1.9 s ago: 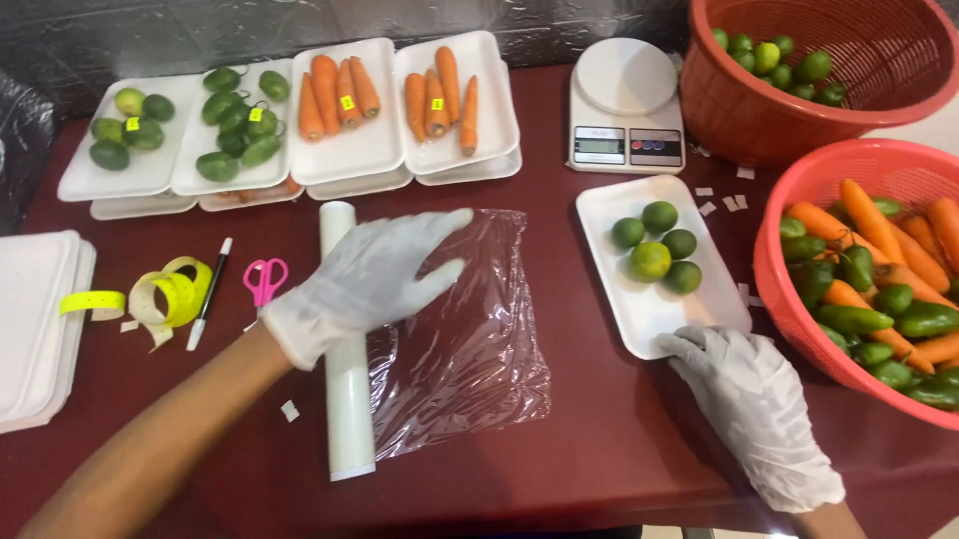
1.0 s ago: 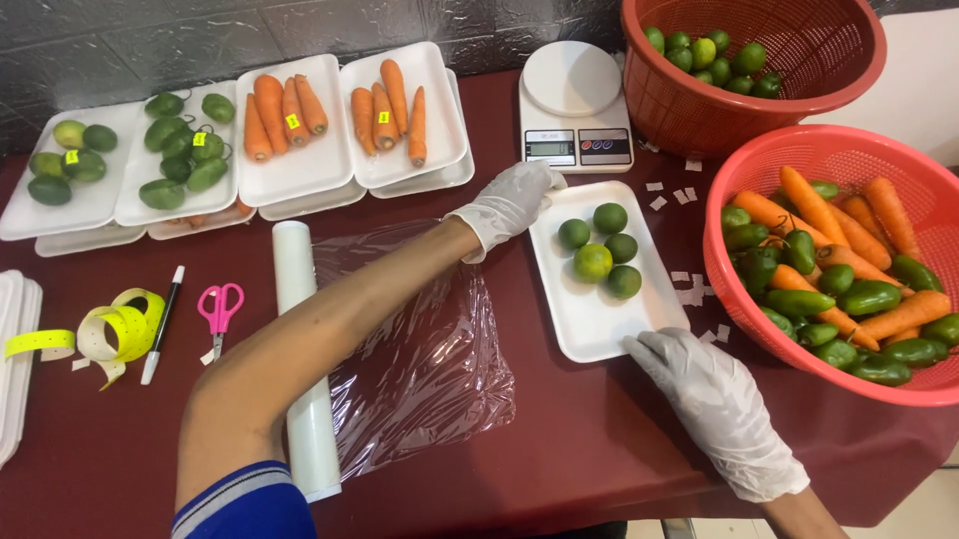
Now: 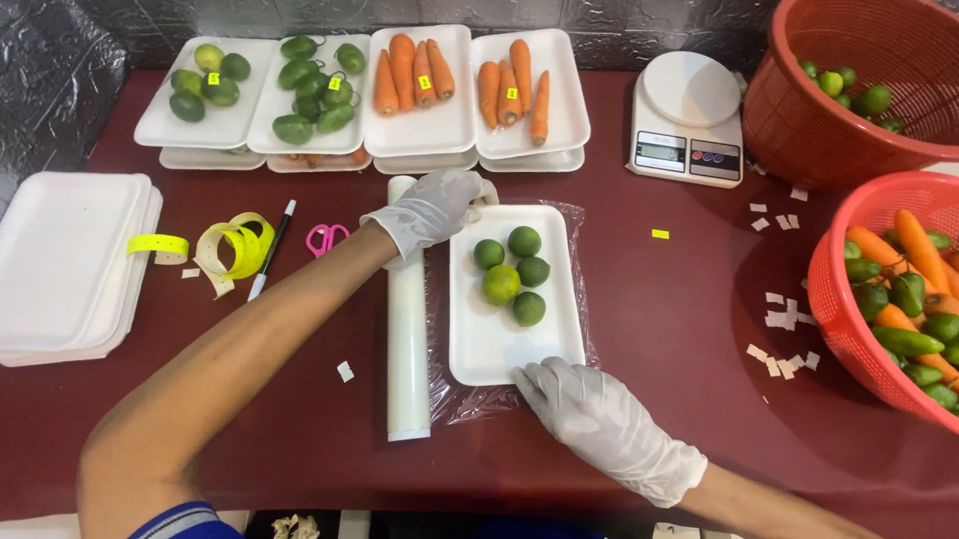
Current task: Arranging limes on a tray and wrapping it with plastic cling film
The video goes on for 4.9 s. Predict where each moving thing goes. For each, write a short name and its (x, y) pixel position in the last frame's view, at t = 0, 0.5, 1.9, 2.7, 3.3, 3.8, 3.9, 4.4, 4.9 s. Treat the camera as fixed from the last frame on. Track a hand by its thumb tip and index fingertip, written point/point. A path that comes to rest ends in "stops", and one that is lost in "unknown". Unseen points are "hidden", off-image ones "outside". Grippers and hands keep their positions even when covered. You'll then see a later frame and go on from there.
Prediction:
roll of cling film: (408, 308) (408, 308) (408, 308) (405, 305) (408, 284) (471, 281) (480, 281) (509, 296) (530, 290)
left hand: (470, 213)/(481, 210) (472, 216)/(484, 212) (477, 212)/(493, 210) (445, 295)/(394, 282) (420, 265)/(382, 206) (474, 258)/(436, 206) (486, 258)/(448, 205) (536, 277)/(485, 208) (476, 292)/(497, 246)
right hand: (541, 373)/(520, 364) (521, 371)/(541, 384) (565, 391)/(570, 372) (489, 324)/(467, 282) (480, 304)/(476, 294) (485, 307)/(485, 284) (491, 306)/(480, 277) (530, 227)/(533, 225) (505, 245)/(523, 250)

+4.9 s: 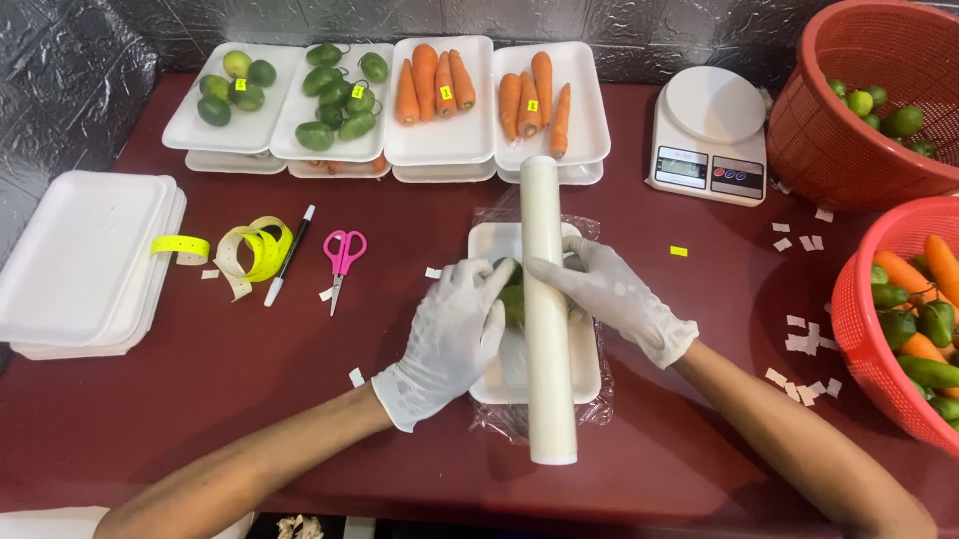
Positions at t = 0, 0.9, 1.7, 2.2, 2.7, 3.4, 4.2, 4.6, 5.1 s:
roll of cling film: (545, 308) (576, 298) (617, 304) (646, 309) (643, 315) (640, 317) (632, 321) stops
left hand: (491, 307)/(513, 262) (511, 327)/(513, 267) (513, 328)/(515, 268) (514, 330)/(516, 266) (515, 328)/(517, 266) (493, 228)/(480, 206) (481, 193)/(472, 186) (573, 195)/(588, 215) (592, 194)/(597, 220)
right hand: (522, 262)/(539, 267) (546, 264)/(572, 239) (600, 220)/(618, 212) (616, 236)/(637, 198) (608, 255)/(622, 218) (607, 260)/(617, 203) (601, 263)/(609, 206) stops

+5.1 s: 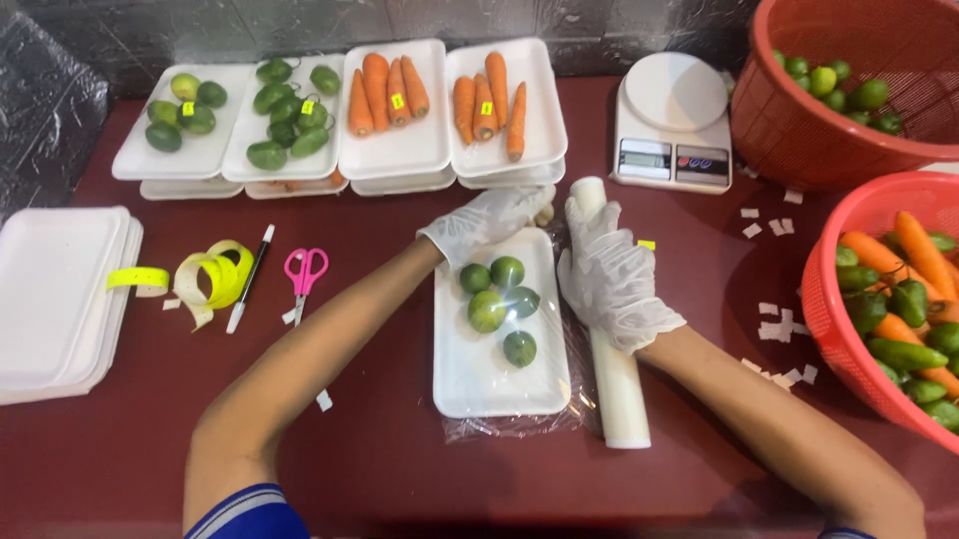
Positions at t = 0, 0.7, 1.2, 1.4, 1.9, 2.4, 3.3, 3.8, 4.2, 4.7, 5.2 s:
left hand: (553, 194)/(563, 219) (464, 473)/(500, 412) (462, 489)/(492, 426) (462, 496)/(495, 424) (511, 490)/(550, 419) (558, 488)/(599, 404) (580, 393)/(565, 382) (560, 344)/(558, 332) (565, 347)/(577, 324) (549, 287)/(566, 274) (539, 247)/(550, 234)
right hand: (568, 261)/(569, 199) (577, 376)/(553, 324) (595, 370)/(569, 322) (599, 369)/(569, 326) (606, 366)/(573, 323) (616, 368)/(583, 317) (612, 369)/(617, 288) (613, 357)/(642, 279) (600, 364)/(629, 279) (601, 358)/(626, 279) (619, 349)/(631, 280)

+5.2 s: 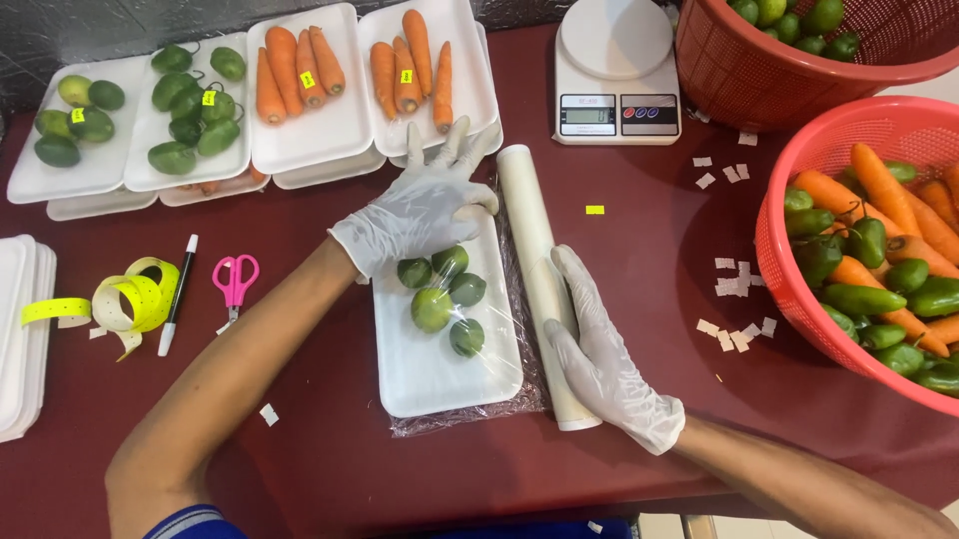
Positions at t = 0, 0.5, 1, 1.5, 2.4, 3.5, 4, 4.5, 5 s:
white foam tray with five limes: (445, 308) (445, 308) (445, 308) (442, 308) (453, 355) stops
roll of cling film: (544, 286) (546, 285) (543, 286) (542, 284) (499, 256) (491, 268) (496, 262) (495, 254) (495, 247)
pink-handled scissors: (234, 292) (234, 292) (234, 292) (234, 292) (234, 292) (340, 252) (599, 362) (656, 335) (659, 334)
left hand: (474, 226)/(486, 211) (444, 189)/(469, 172) (478, 194)/(478, 165) (369, 253)/(360, 270) (389, 419)/(397, 409) (274, 302)/(269, 288) (531, 318)/(542, 329) (514, 278)/(535, 239) (510, 259)/(531, 232)
right hand: (554, 329)/(561, 254) (545, 328)/(567, 250) (539, 326)/(565, 246) (533, 332)/(573, 239) (509, 289)/(496, 223) (548, 310)/(525, 281) (633, 375)/(593, 350) (672, 361)/(660, 321) (692, 337)/(670, 322)

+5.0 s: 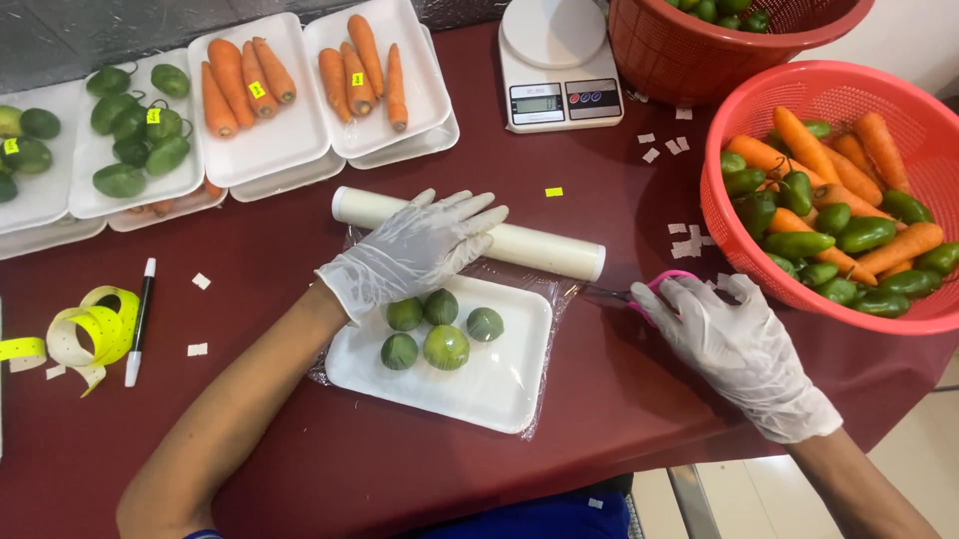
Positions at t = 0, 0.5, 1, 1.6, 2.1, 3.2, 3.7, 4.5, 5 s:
pink-handled scissors: (632, 296) (621, 293) (605, 288) (585, 277) (566, 271) (537, 264) (517, 258) (477, 245) (454, 244)
left hand: (485, 242)/(502, 215) (485, 234)/(508, 209) (481, 232)/(506, 211) (477, 221)/(502, 205) (472, 214)/(500, 202) (473, 210)/(491, 193) (470, 202)/(496, 198) (403, 146)/(469, 165) (393, 155)/(459, 171)
right hand: (662, 295)/(641, 283) (664, 299)/(625, 288) (657, 295)/(606, 286) (623, 285)/(580, 277) (614, 272)/(568, 269) (607, 259)/(554, 257) (554, 262)/(538, 267) (498, 253)/(499, 246) (480, 244)/(476, 242)

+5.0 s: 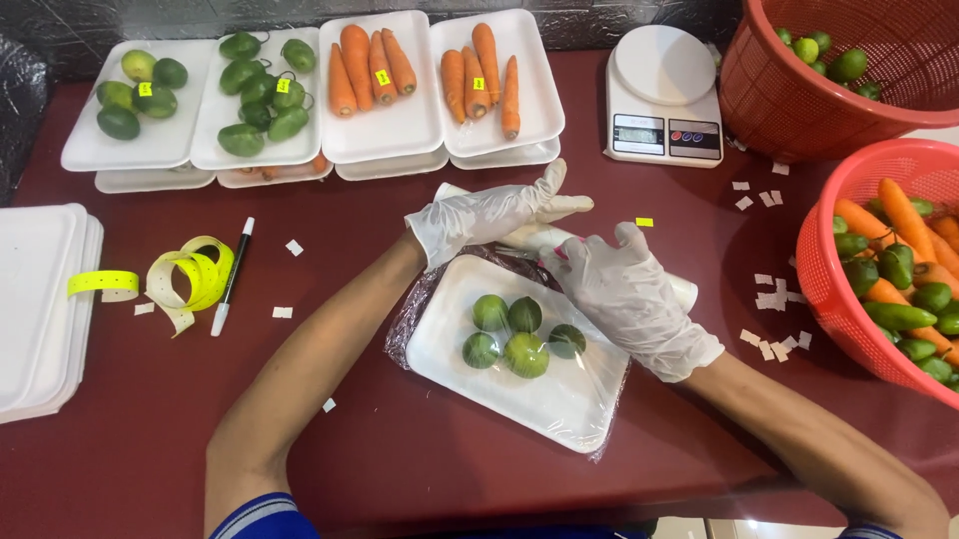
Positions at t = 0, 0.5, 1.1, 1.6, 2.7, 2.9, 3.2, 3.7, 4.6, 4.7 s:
roll of cling film: (565, 249) (566, 246) (566, 245) (568, 247) (567, 249) (556, 244) (550, 237) (381, 217) (271, 298) (271, 298)
pink-handled scissors: (547, 258) (540, 250) (526, 249) (501, 246) (509, 224) (600, 236) (755, 293) (733, 328) (771, 342) (771, 342)
left hand: (505, 161)/(562, 187) (499, 172)/(556, 198) (495, 181)/(556, 210) (555, 168)/(586, 215) (521, 121)/(541, 107) (560, 230)/(573, 201) (526, 231)/(532, 220) (358, 227)/(382, 194) (434, 263)/(413, 220) (461, 250)/(433, 207)
right hand: (572, 262)/(571, 260) (573, 247)/(566, 253) (570, 244)/(560, 258) (531, 230)/(513, 225) (551, 214)/(516, 215) (614, 247)/(603, 222) (750, 308)/(763, 292) (727, 329)/(744, 340) (474, 255)/(475, 242) (473, 246)/(473, 240)

